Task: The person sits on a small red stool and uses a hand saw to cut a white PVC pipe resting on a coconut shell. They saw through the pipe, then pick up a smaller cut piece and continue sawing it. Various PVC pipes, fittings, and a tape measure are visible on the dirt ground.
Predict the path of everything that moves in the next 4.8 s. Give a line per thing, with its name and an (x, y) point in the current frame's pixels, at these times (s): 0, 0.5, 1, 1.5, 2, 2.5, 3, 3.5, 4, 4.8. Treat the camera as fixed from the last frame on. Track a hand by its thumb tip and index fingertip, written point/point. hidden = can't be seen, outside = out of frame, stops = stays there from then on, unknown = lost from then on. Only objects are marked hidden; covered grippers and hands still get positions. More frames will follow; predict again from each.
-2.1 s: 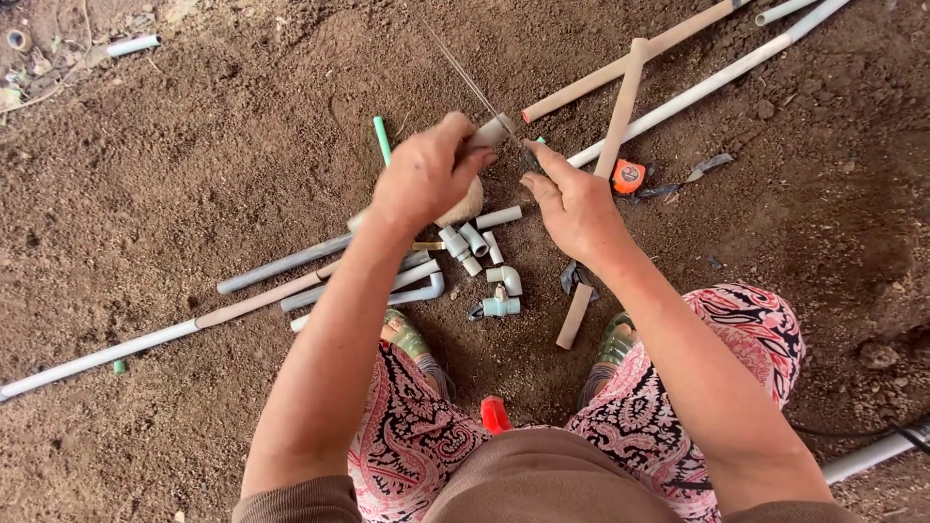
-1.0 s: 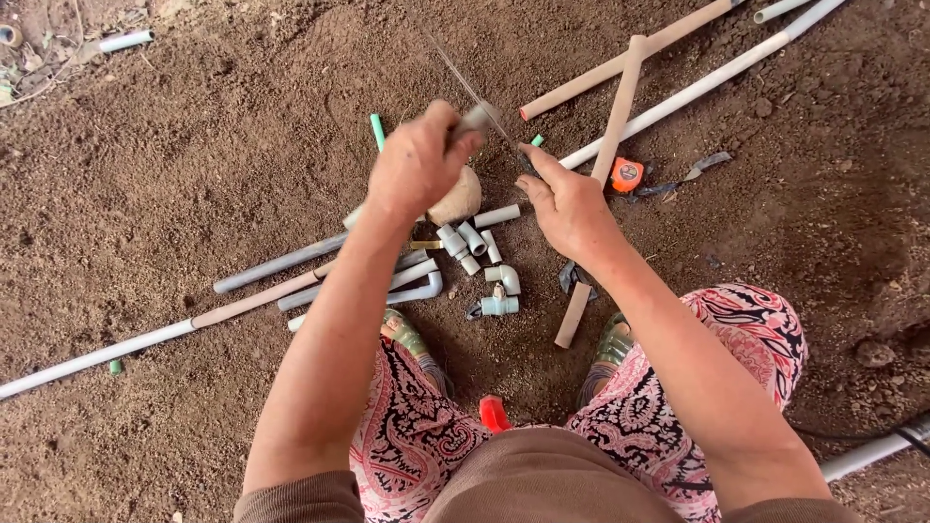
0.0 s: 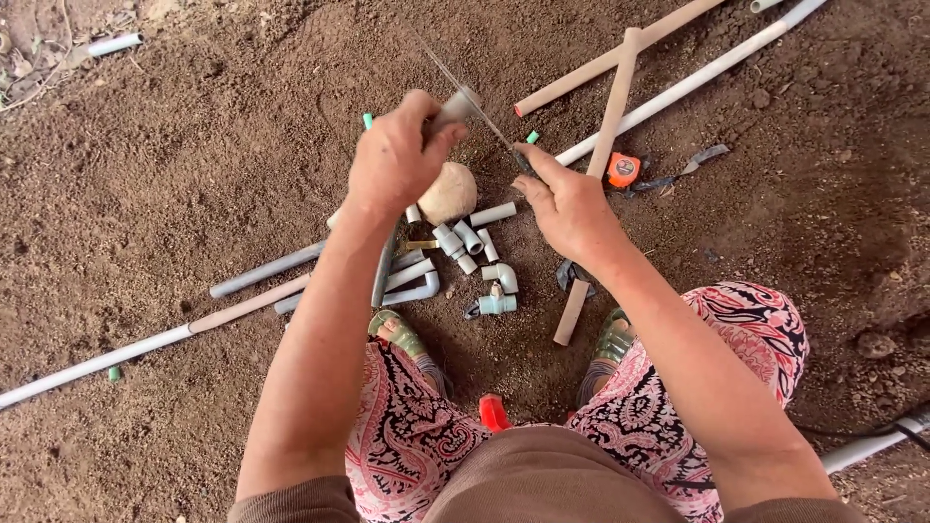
short grey-white PVC pipe: (452, 112) (456, 114) (478, 131) (438, 104) (454, 112) (450, 115) (431, 102) (468, 127) stops
left hand: (456, 126)/(439, 133) (469, 139)/(446, 128) (485, 153)/(462, 138) (451, 115)/(430, 120) (464, 121)/(442, 133) (464, 121)/(436, 130) (446, 109)/(417, 122) (478, 127)/(450, 142) stops
right hand: (523, 187)/(519, 146) (521, 181)/(517, 149) (515, 181)/(516, 147) (516, 192)/(512, 152) (517, 194)/(510, 154) (512, 195)/(510, 154) (513, 197)/(508, 155) (514, 197)/(514, 153) (517, 197)/(517, 160) (522, 200)/(521, 170)

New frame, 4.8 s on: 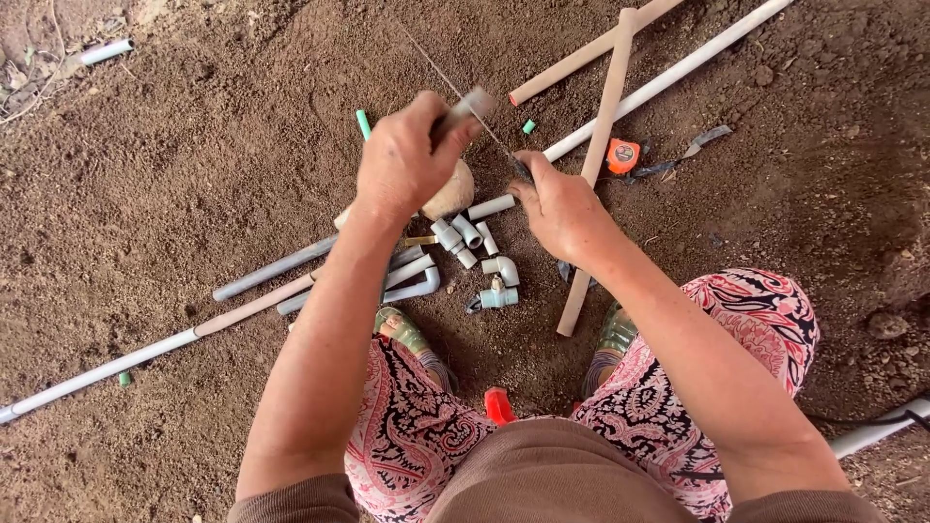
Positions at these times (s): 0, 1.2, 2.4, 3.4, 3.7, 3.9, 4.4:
short grey-white PVC pipe: (459, 113) (453, 105) (473, 109) (484, 123) (501, 140) (489, 130) (481, 125)
left hand: (469, 120)/(444, 134) (464, 118)/(444, 129) (489, 123)/(462, 130) (496, 144)/(473, 139) (514, 162)/(489, 150) (503, 149)/(479, 140) (493, 140)/(467, 138)

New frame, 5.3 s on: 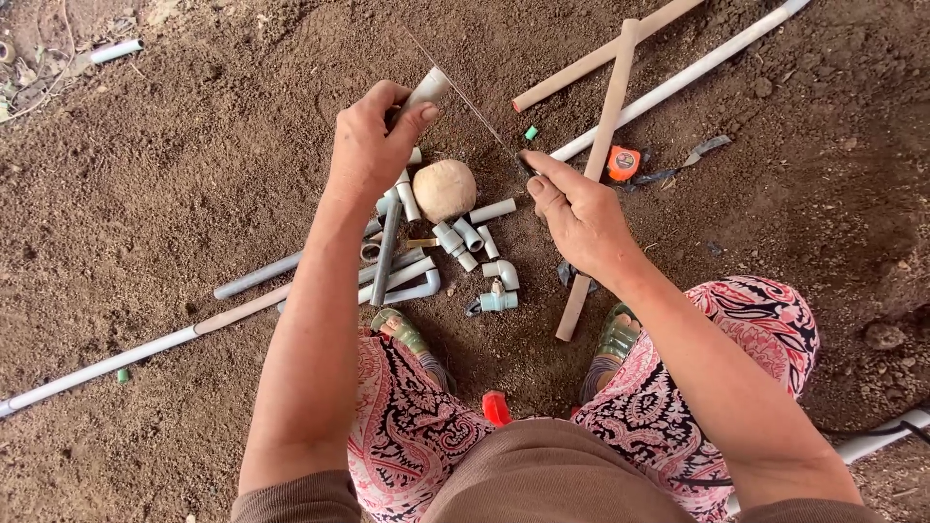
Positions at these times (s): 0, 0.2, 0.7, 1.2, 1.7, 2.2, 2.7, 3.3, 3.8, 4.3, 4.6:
short grey-white PVC pipe: (423, 93) (423, 93) (405, 85) (394, 87) (404, 64) (427, 60) (443, 96) (419, 77) (423, 75) (426, 86) (453, 100)
thin saw blade with black grip: (468, 102) (464, 100) (457, 117) (437, 111) (452, 98) (467, 88) (466, 105) (464, 105) (461, 97) (458, 101) (467, 89)
left hand: (432, 110)/(417, 107) (431, 106)/(415, 111) (421, 91)/(397, 103) (411, 92)/(384, 111) (423, 71)/(394, 93) (438, 67)/(413, 92) (451, 112)/(423, 117) (442, 97)/(413, 109) (440, 95)/(410, 99) (443, 100)/(422, 111) (456, 103)/(432, 123)
right hand: (535, 191)/(528, 154) (533, 192)/(527, 156) (524, 201)/(518, 163) (509, 203)/(505, 162) (508, 180)/(504, 142) (522, 177)/(519, 136) (510, 172)/(499, 145) (516, 181)/(503, 151) (516, 181)/(505, 148) (513, 182)/(504, 147) (517, 176)/(516, 133)

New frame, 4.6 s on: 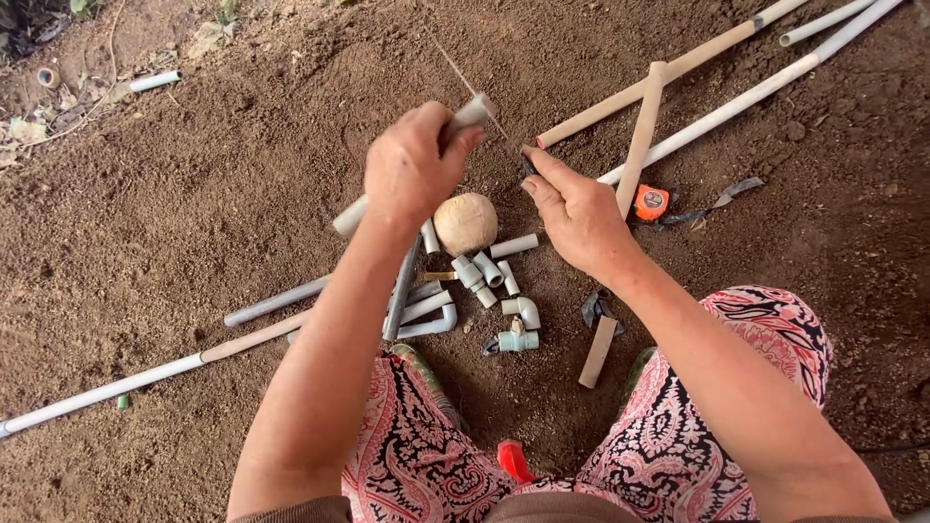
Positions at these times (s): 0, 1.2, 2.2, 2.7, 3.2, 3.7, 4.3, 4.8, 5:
short grey-white PVC pipe: (466, 116) (450, 130) (458, 116) (437, 98) (446, 103) (472, 117) (448, 103) (446, 101) (455, 103)
thin saw blade with black grip: (480, 102) (462, 120) (472, 96) (472, 109) (476, 107) stops
left hand: (469, 119)/(445, 138) (465, 150)/(436, 144) (464, 123)/(441, 139) (448, 109)/(425, 121) (459, 115)/(437, 132) (471, 123)/(452, 140) (458, 115)/(434, 126) (457, 115)/(430, 123) (462, 116)/(436, 129)
right hand: (528, 188)/(528, 147) (512, 194)/(505, 166) (518, 186)/(518, 150) (517, 197)/(518, 156) (524, 189)/(524, 152) (524, 182)/(527, 143) (518, 194)/(515, 152) (519, 191)/(520, 149) (520, 189)/(523, 147)

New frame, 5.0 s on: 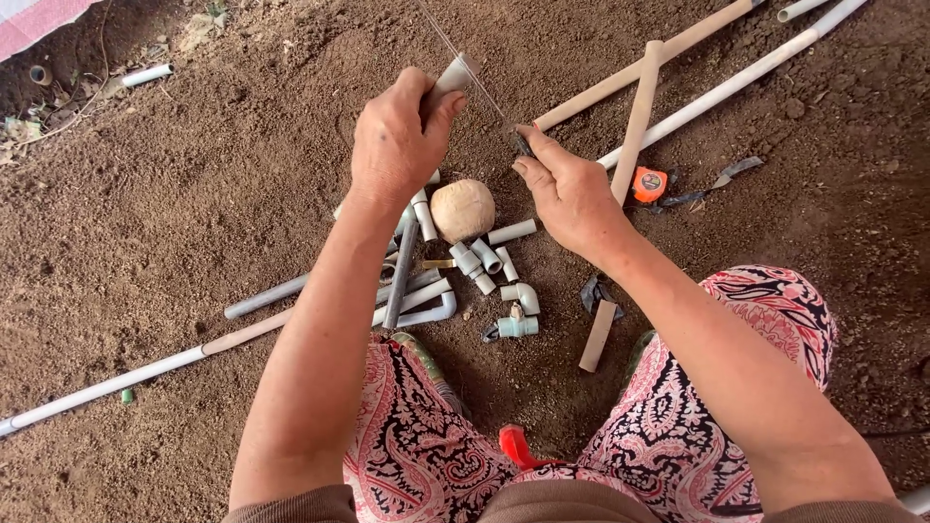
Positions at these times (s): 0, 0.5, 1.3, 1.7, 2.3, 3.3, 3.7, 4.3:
short grey-white PVC pipe: (449, 81) (464, 91) (449, 79) (450, 82) (455, 94) (448, 85) (467, 98) (446, 84)
thin saw blade with black grip: (474, 78) (481, 73) (477, 85) (475, 88) (468, 99) stops
left hand: (456, 95)/(430, 109) (465, 100)/(445, 113) (460, 97)/(432, 103) (461, 101)/(430, 105) (465, 107)/(439, 114) (460, 100)/(440, 110) (474, 106)/(452, 121) (456, 93)/(437, 104)
right hand: (518, 171)/(521, 127) (522, 166)/(522, 123) (517, 174)/(516, 127) (511, 178)/(514, 131) (507, 180)/(508, 145) (513, 190)/(512, 169) (513, 183)/(514, 168) (500, 177)/(510, 143)

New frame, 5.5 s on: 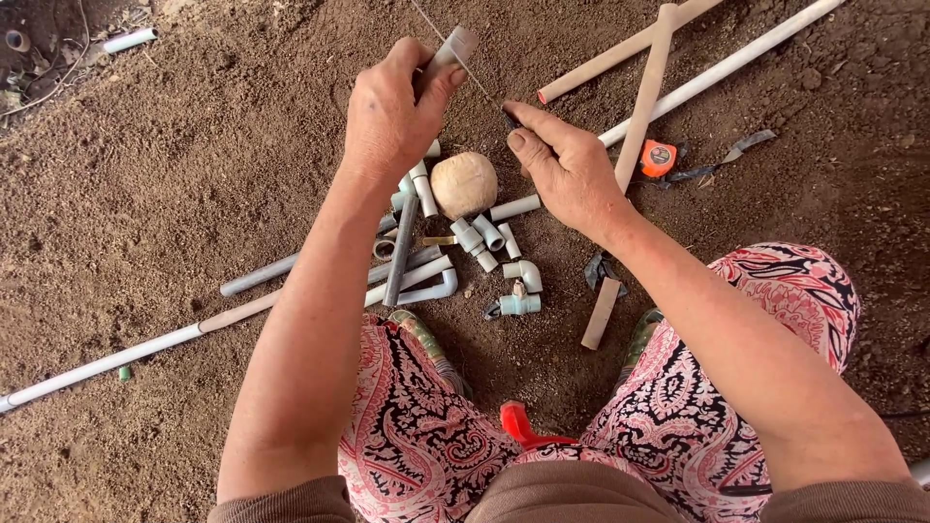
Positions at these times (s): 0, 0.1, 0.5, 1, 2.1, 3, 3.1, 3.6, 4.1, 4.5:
short grey-white PVC pipe: (448, 57) (448, 57) (450, 60) (483, 70) (462, 66) (456, 71) (487, 94) (492, 102) (458, 73) (466, 76)
thin saw blade with black grip: (468, 70) (468, 70) (467, 71) (504, 80) (484, 78) (480, 87) (490, 83) (488, 89) stops
left hand: (459, 71)/(430, 78) (460, 71)/(430, 81) (459, 73)/(432, 80) (495, 89)/(469, 87) (473, 79)/(454, 86) (462, 86)/(445, 92) (483, 104)/(469, 110) (498, 115)/(476, 118) (465, 87)/(441, 88) (478, 95)/(458, 91)
right hand: (514, 143)/(511, 102) (513, 144)/(511, 102) (510, 150)/(511, 103) (503, 154)/(503, 152) (511, 158)/(520, 159) (513, 164)/(519, 165) (516, 159)/(519, 169) (516, 164)/(519, 173) (512, 164)/(521, 166) (512, 161)/(514, 171)

